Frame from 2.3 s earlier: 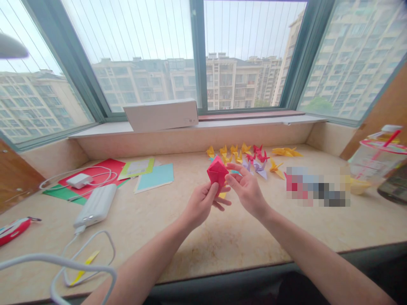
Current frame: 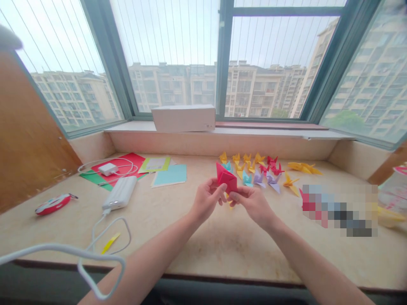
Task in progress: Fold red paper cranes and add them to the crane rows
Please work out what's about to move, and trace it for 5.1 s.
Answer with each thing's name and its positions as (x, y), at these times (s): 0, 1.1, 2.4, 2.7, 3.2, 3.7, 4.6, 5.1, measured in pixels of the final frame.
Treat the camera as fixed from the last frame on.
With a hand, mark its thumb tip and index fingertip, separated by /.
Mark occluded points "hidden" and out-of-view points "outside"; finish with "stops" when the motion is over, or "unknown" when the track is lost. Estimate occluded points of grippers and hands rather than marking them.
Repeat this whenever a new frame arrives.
partly folded red paper crane: (226, 180) (219, 187) (230, 185) (229, 185) (228, 183) (227, 185) (232, 187) (230, 190)
left hand: (228, 185)/(226, 185) (229, 192)/(234, 196) (234, 193)/(237, 196) (229, 189)/(231, 199) (229, 190)/(229, 201) (223, 184)/(227, 206) (227, 189)/(237, 200) (227, 187)/(230, 190)
right hand: (230, 194)/(227, 195) (232, 195)/(228, 186) (236, 190)/(234, 189) (235, 190)/(233, 186) (233, 193)/(227, 189) (234, 198)/(224, 189) (234, 187)/(230, 191) (233, 189)/(227, 189)

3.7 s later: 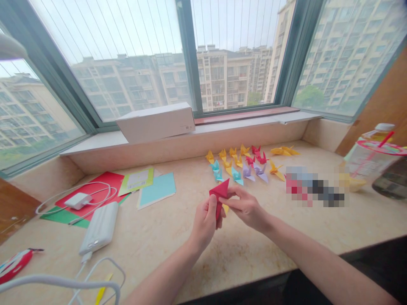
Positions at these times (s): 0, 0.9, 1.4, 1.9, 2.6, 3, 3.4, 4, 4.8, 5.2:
partly folded red paper crane: (219, 194) (224, 195) (223, 198) (223, 199) (216, 188) (217, 189) (220, 184) (216, 184) (222, 183) (218, 181)
left hand: (215, 195)/(223, 215) (220, 199)/(231, 205) (219, 196)/(222, 197) (220, 196)/(223, 200) (219, 193)/(216, 194) (218, 194)/(215, 198) (222, 195)/(223, 192) (222, 195)/(225, 202) stops
right hand: (228, 205)/(217, 200) (227, 196)/(223, 199) (226, 197)/(220, 197) (225, 199)/(221, 196) (226, 196)/(222, 199) (225, 197)/(223, 198) (225, 199)/(223, 202) (223, 203)/(218, 205) (222, 203)/(222, 208) (219, 203)/(219, 210)

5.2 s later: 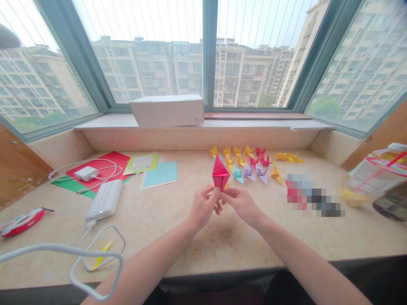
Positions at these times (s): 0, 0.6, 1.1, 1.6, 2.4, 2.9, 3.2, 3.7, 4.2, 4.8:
partly folded red paper crane: (220, 174) (215, 179) (217, 182) (211, 179) (223, 187) (221, 187) (222, 187) (230, 198) stops
left hand: (223, 188)/(226, 194) (219, 188)/(226, 191) (221, 192)/(229, 197) (215, 186)/(220, 188) (230, 201)/(230, 207) (225, 192)/(227, 202) (226, 194)/(228, 205) (231, 202)/(232, 212) stops
right hand: (219, 194)/(217, 201) (217, 201)/(215, 207) (215, 196)/(216, 208) (227, 190)/(224, 198) (226, 190)/(228, 187) (225, 190)/(223, 192) (225, 190)/(221, 193) (237, 181)/(229, 184) (245, 176)/(230, 178) (238, 180)/(233, 183)

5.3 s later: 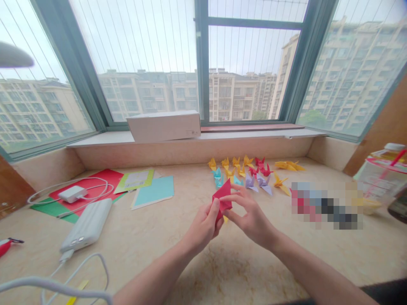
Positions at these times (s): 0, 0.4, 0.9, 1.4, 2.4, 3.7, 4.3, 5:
partly folded red paper crane: (223, 198) (224, 201) (219, 197) (217, 197) (222, 199) (218, 200) (216, 200) (224, 207)
left hand: (220, 198)/(225, 215) (229, 206)/(228, 206) (210, 193)/(220, 212) (210, 195)/(222, 212) (216, 198)/(234, 215) (227, 211)/(231, 205) (222, 212)/(224, 218) (231, 213)/(224, 224)
right hand: (225, 210)/(221, 202) (232, 196)/(227, 199) (233, 204)/(220, 200) (228, 206)/(225, 205) (226, 218)/(220, 217) (234, 206)/(231, 206) (222, 224)/(213, 207) (229, 210)/(227, 210)

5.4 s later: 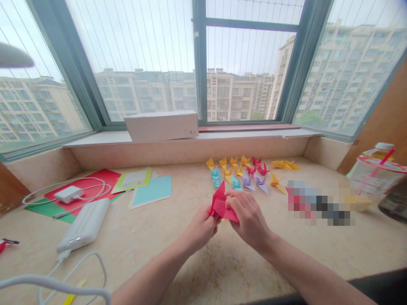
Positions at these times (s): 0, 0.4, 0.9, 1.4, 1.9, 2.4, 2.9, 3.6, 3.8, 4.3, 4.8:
partly folded red paper crane: (222, 206) (222, 206) (224, 206) (226, 205) (227, 203) (217, 200) (215, 198) (217, 200) (219, 201) (216, 200) (213, 199)
left hand: (226, 212)/(218, 219) (228, 216)/(221, 222) (227, 218)/(221, 221) (222, 220)/(223, 222) (224, 219)/(220, 218) (223, 202)/(217, 215) (222, 204)/(220, 215) (219, 209)/(221, 221) (216, 205)/(226, 221) (203, 198)/(229, 222) (205, 195)/(224, 213)
right hand: (230, 209)/(227, 211) (229, 210)/(224, 210) (235, 209)/(227, 206) (232, 202)/(228, 203) (232, 203)/(232, 199) (224, 209)/(218, 200) (223, 214)/(215, 203) (226, 207)/(220, 202) (226, 206)/(220, 200) (227, 208)/(218, 206) (226, 216)/(213, 213)

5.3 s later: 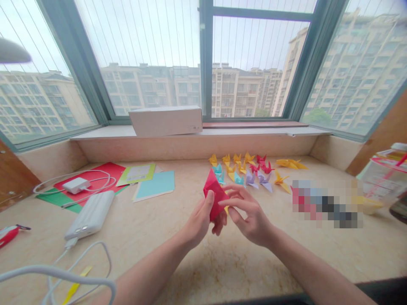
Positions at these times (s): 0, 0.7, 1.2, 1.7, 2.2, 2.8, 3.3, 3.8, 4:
partly folded red paper crane: (214, 194) (223, 192) (224, 192) (222, 192) (228, 189) (223, 193) (224, 198) (217, 201) (216, 203)
left hand: (212, 190)/(226, 218) (225, 199)/(230, 208) (228, 203)/(230, 218) (228, 204)/(226, 215) (226, 201)/(230, 212) (222, 196)/(222, 194) (225, 198)/(224, 194) (218, 192)/(219, 194) (213, 188)/(215, 188)
right hand: (231, 209)/(219, 207) (228, 199)/(227, 188) (230, 199)/(230, 197) (230, 200)/(224, 196) (228, 199)/(228, 194) (230, 194)/(228, 190) (229, 196)/(225, 192) (222, 205)/(216, 205) (221, 206)/(216, 205)

